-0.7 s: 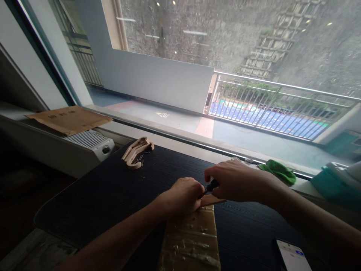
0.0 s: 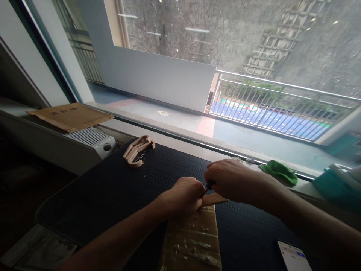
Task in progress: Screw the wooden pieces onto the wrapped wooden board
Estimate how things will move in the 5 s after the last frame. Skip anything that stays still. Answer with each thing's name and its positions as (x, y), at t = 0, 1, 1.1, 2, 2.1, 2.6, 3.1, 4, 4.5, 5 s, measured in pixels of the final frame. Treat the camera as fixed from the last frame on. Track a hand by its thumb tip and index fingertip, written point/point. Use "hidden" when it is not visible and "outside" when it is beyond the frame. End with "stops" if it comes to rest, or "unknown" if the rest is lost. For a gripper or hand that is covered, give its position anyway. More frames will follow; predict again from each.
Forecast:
right hand: (218, 184)/(214, 192) (220, 187)/(213, 193) (217, 187)/(215, 195) (216, 186)/(210, 190) (213, 186)/(211, 191) (217, 186)/(214, 193) (220, 187)/(213, 191) (214, 187)/(213, 187) (211, 185)/(215, 188) (210, 184)/(217, 189)

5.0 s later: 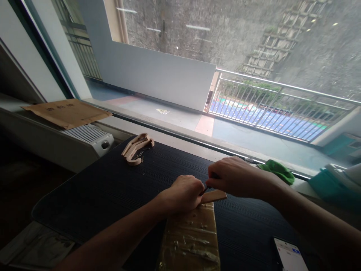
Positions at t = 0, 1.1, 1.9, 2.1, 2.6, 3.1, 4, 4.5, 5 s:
black-handled screwdriver: (210, 181) (210, 185) (210, 186) (210, 186) (210, 185) (209, 184) (211, 185) (212, 190) (213, 194)
left hand: (202, 196)/(197, 202) (199, 198)/(198, 203) (196, 204)/(196, 203) (197, 202)/(197, 204) (197, 199)/(198, 200) (198, 200)/(198, 199) (200, 203)/(198, 202) (199, 203)/(199, 202) (196, 202)/(202, 202)
right hand: (210, 182)/(216, 187) (211, 187)/(221, 192) (212, 188)/(217, 195) (212, 189)/(216, 195) (209, 186)/(215, 192) (210, 186)/(217, 191) (213, 187)/(219, 192) (214, 190)/(219, 196) (216, 193)/(224, 202)

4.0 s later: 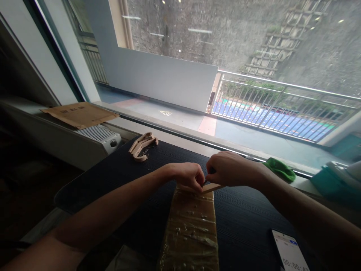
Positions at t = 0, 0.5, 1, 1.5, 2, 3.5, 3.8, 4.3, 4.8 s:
black-handled screwdriver: (209, 175) (210, 180) (211, 183) (210, 180) (208, 178) (208, 175) (206, 175) stops
right hand: (211, 177)/(217, 181) (212, 180)/(217, 185) (214, 182)/(221, 190) (214, 180)/(221, 187) (211, 177)/(216, 184) (214, 177)/(208, 178) (211, 173)/(211, 181) (210, 171)/(207, 180) (210, 172)/(211, 182)

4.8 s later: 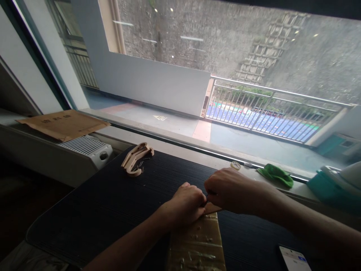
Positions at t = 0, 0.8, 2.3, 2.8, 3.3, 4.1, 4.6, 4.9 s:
left hand: (203, 208)/(200, 212) (204, 208)/(200, 213) (205, 208)/(202, 212) (205, 209)/(203, 213) (205, 205)/(202, 211) (204, 209)/(200, 213) (196, 212)/(197, 213) (198, 211)/(203, 210)

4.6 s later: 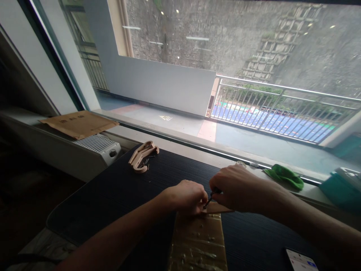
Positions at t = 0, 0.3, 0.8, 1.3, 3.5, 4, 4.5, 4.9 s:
black-handled screwdriver: (213, 195) (213, 196) (212, 194) (212, 192) hidden (218, 168) (215, 169) (214, 171)
left hand: (199, 209)/(200, 209) (201, 207)/(206, 207) (205, 206)/(203, 209) (206, 204)/(203, 208) (201, 187)/(205, 186) stops

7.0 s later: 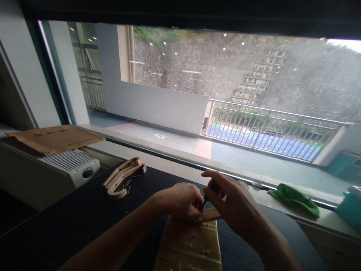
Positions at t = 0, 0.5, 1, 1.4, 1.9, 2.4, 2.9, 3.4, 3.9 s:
right hand: (207, 189)/(201, 177) (207, 189)/(199, 176) (207, 190)/(199, 176) (207, 186)/(203, 174) (208, 186)/(204, 172) (209, 186)/(206, 177) (208, 187)/(205, 182) (206, 188)/(205, 186) (204, 186)/(208, 191)

